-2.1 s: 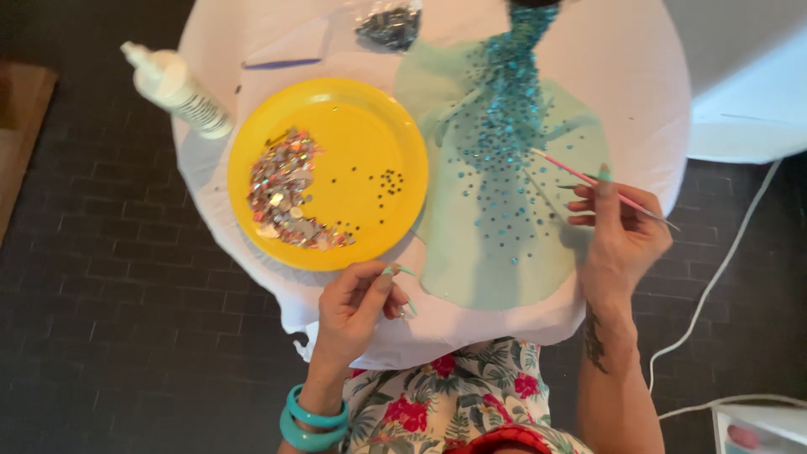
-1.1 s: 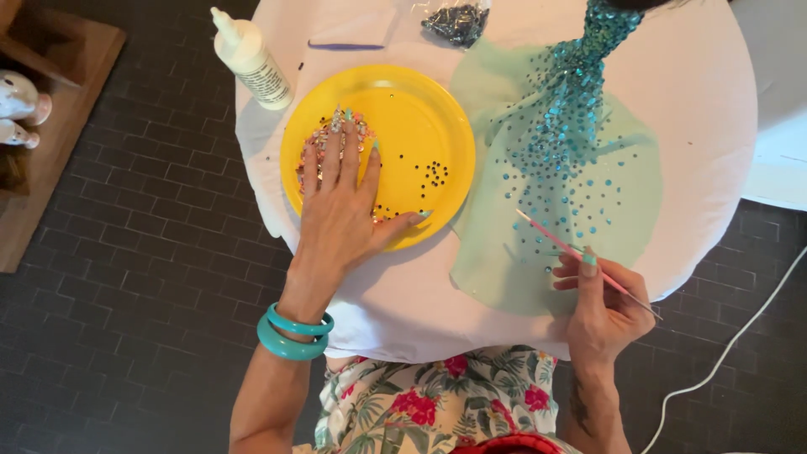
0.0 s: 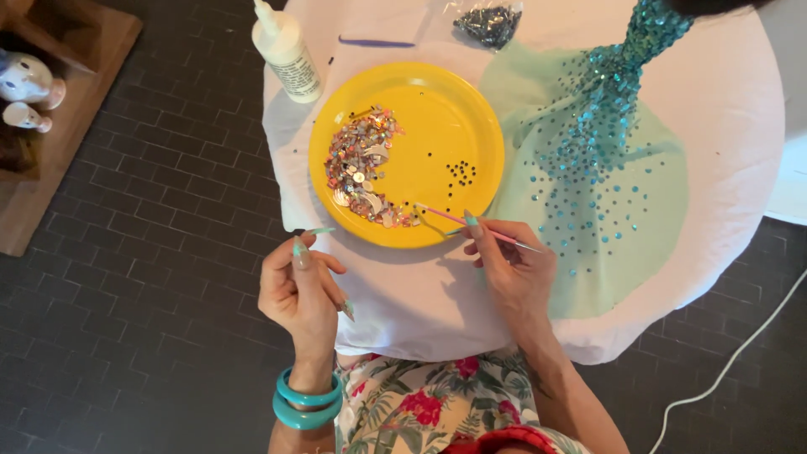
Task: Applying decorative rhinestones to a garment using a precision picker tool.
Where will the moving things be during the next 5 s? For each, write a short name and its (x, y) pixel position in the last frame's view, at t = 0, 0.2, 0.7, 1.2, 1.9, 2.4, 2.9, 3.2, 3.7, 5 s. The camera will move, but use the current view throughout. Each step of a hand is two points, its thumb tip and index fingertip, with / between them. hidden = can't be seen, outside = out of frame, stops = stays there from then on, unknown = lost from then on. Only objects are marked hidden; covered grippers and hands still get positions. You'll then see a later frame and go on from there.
pink rhinestone picker tool: (479, 228) (475, 229) (482, 226) (480, 227) (586, 229) (685, 208) (672, 193) (672, 193) (672, 195) (662, 264)
left hand: (298, 253)/(307, 234) (304, 252)/(315, 234) (322, 259)/(336, 238) (324, 263)/(338, 243) (379, 264)/(392, 250) (403, 259)/(408, 243) (401, 258)/(408, 241) (403, 258)/(410, 240) (403, 258)/(411, 240) (483, 248)/(432, 188)
right hand: (472, 227)/(478, 225) (468, 230)/(475, 225) (481, 223)/(483, 223) (476, 224)/(481, 224) (586, 222)/(584, 230) (691, 199)/(681, 206) (669, 183)/(659, 192) (669, 183)/(660, 190) (672, 187)/(663, 190) (665, 255)/(660, 255)

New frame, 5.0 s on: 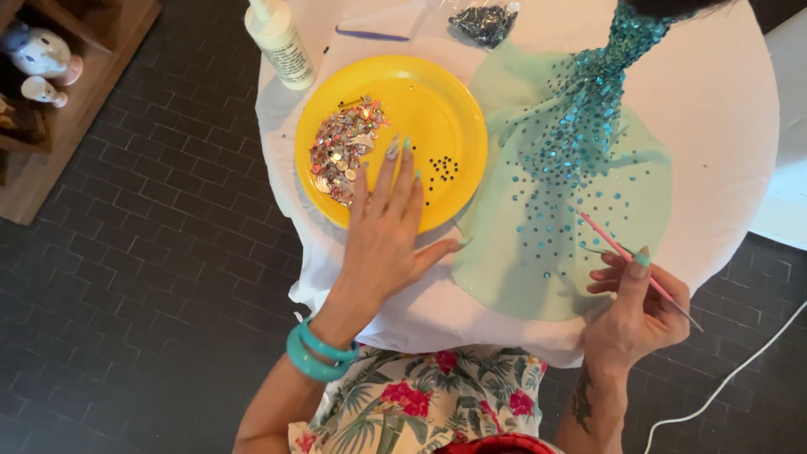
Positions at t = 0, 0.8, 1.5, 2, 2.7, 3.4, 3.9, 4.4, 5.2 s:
pink rhinestone picker tool: (639, 270) (626, 261) (623, 262) (625, 262) (620, 262) (490, 228) (480, 228) (486, 230) (509, 240)
left hand: (464, 243)/(418, 179) (442, 152)/(433, 155) (449, 134)/(440, 136) (443, 164)/(408, 101) (454, 175)/(458, 147) (466, 242)/(441, 153) (470, 232)/(449, 152) (465, 228)/(440, 151) (453, 227)/(435, 156)
right hand: (642, 261)/(638, 262) (635, 260)/(630, 258) (629, 257)/(623, 256) (633, 258)/(625, 255) (629, 256)/(623, 262) (490, 232)/(486, 218) (480, 235)/(480, 221) (483, 238)/(481, 226) (509, 249)/(513, 232)

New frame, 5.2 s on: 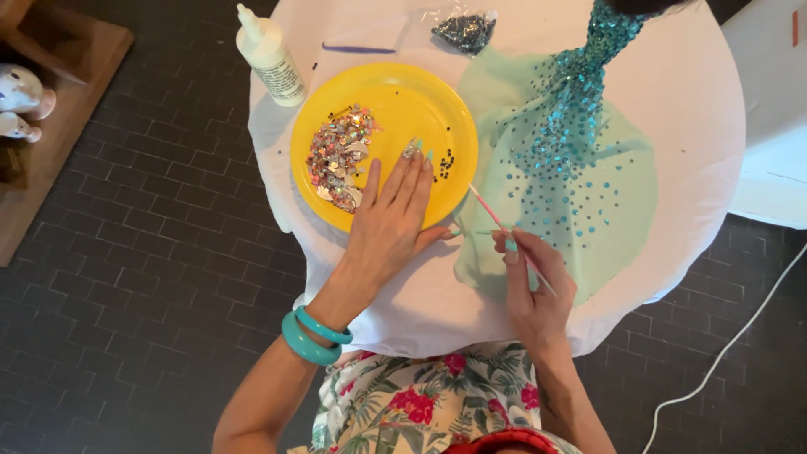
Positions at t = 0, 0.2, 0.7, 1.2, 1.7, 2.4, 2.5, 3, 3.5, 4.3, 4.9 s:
pink rhinestone picker tool: (512, 240) (497, 209) (490, 205) (512, 214) (618, 252) (497, 211) (495, 210) (502, 212) (642, 246) (653, 233) (521, 159)
left hand: (454, 233)/(432, 165) (451, 227)/(426, 164) (450, 227)/(429, 169) (450, 232)/(427, 173) (399, 234)/(401, 210) (426, 274)/(425, 299) (426, 273)/(425, 298) (429, 266)/(429, 291) (428, 266)/(428, 289) (423, 268)/(424, 290) (430, 268)/(430, 287)
right hand: (513, 248)/(515, 232) (502, 214)/(503, 206) (486, 203)/(485, 197) (514, 217)/(513, 211) (621, 246)/(617, 243) (499, 212)/(497, 208) (496, 211)/(494, 208) (503, 213)/(499, 209) (643, 240)/(637, 237) (660, 229)/(656, 228) (524, 162)/(520, 156)

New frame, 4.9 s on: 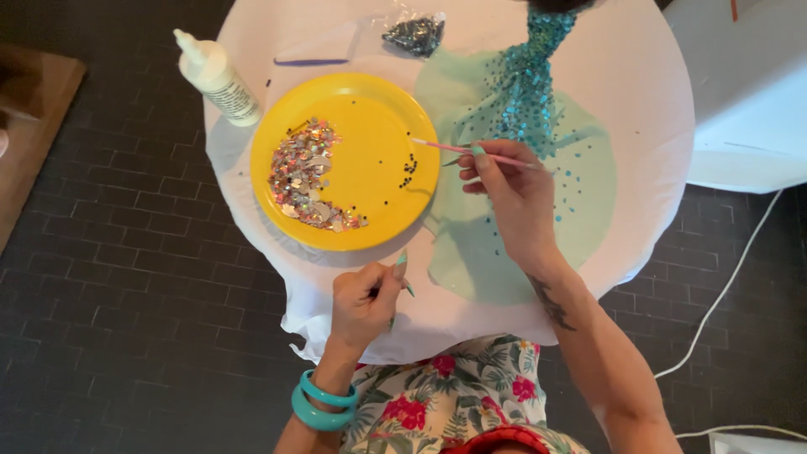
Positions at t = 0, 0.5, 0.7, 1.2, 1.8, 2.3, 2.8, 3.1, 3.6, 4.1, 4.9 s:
pink rhinestone picker tool: (475, 153) (473, 174) (472, 175) (492, 178) (634, 181) (629, 182) (629, 181) (626, 184) (464, 141) (441, 148) (575, 169)
left hand: (400, 270)/(402, 289) (402, 271)/(403, 292) (400, 270)/(402, 293) (401, 270)/(402, 291) (397, 274)/(390, 297) (396, 271)/(393, 293) (396, 272)/(387, 299) (398, 272)/(385, 302) (400, 268)/(402, 289) stops
right hand: (478, 155)/(474, 149) (465, 167)/(462, 173) (463, 170)/(460, 173) (487, 169)/(480, 174) (635, 172)/(632, 175) (626, 175)/(621, 176) (628, 174)/(624, 175) (624, 174)/(621, 175) (461, 135)/(461, 136) (435, 148)/(435, 147) (573, 159)/(569, 163)

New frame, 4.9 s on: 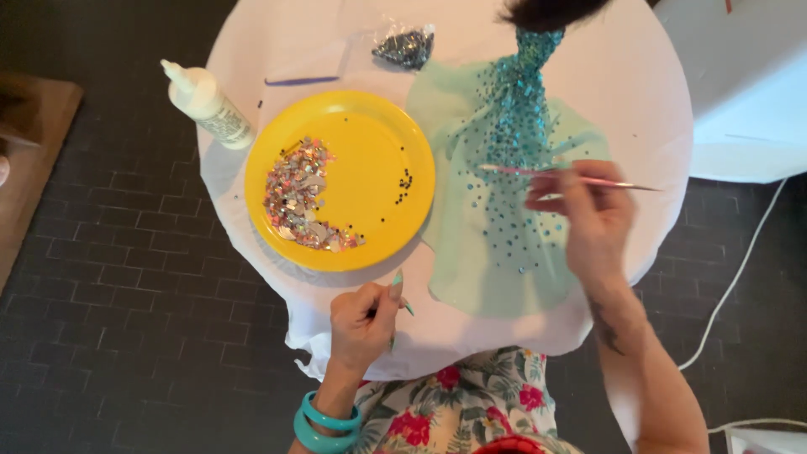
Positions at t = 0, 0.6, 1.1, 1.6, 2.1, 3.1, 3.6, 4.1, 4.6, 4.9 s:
pink rhinestone picker tool: (570, 178) (646, 185) (647, 186) (483, 170) (474, 174) (477, 175) (473, 174) (473, 175) (516, 184) (588, 186)
left hand: (396, 287)/(400, 310) (395, 289)/(385, 321) (395, 291)/(388, 319) (390, 284)/(400, 302) stops
right hand: (568, 168)/(564, 172) (640, 173)/(639, 177) (644, 175)/(643, 179) (471, 167)/(471, 170) (458, 175)/(457, 175) (463, 176)/(459, 174) (459, 175)/(456, 174) (459, 176)/(456, 175) (509, 184)/(502, 183) (581, 179)/(575, 180)

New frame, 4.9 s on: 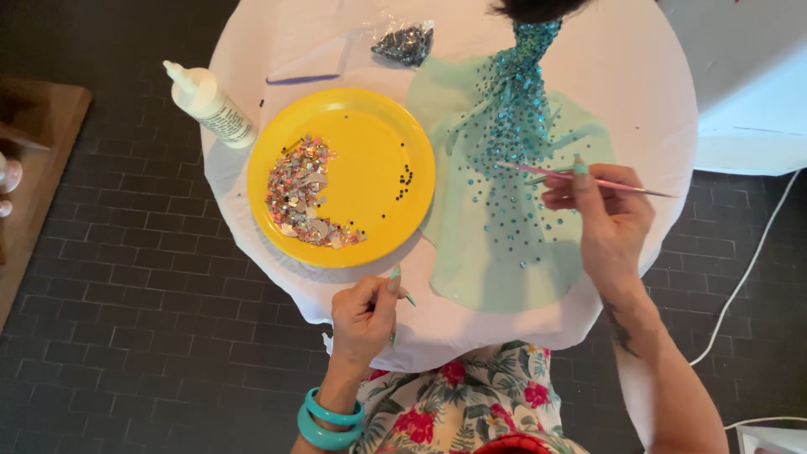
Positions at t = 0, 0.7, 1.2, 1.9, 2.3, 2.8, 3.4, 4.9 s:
pink rhinestone picker tool: (586, 179) (623, 166) (621, 166) (477, 184) (457, 175) (473, 194) (485, 204) (449, 129)
yellow plate of rhinestones: (340, 178) (340, 178) (340, 178) (340, 178) (340, 178) (340, 178) (338, 176) (338, 153)
left hand: (393, 283)/(401, 300) (393, 286)/(400, 298) (393, 286)/(399, 299) (385, 279)/(401, 291) (392, 285)/(390, 267) (267, 229)/(246, 220) (270, 232)/(236, 214) (277, 219)/(245, 201)
right hand: (579, 171)/(574, 173) (618, 158)/(616, 160) (612, 157)/(608, 159) (465, 180)/(465, 183) (448, 181)/(438, 169) (446, 220)/(438, 201) (474, 228)/(457, 209) (442, 121)/(432, 119)

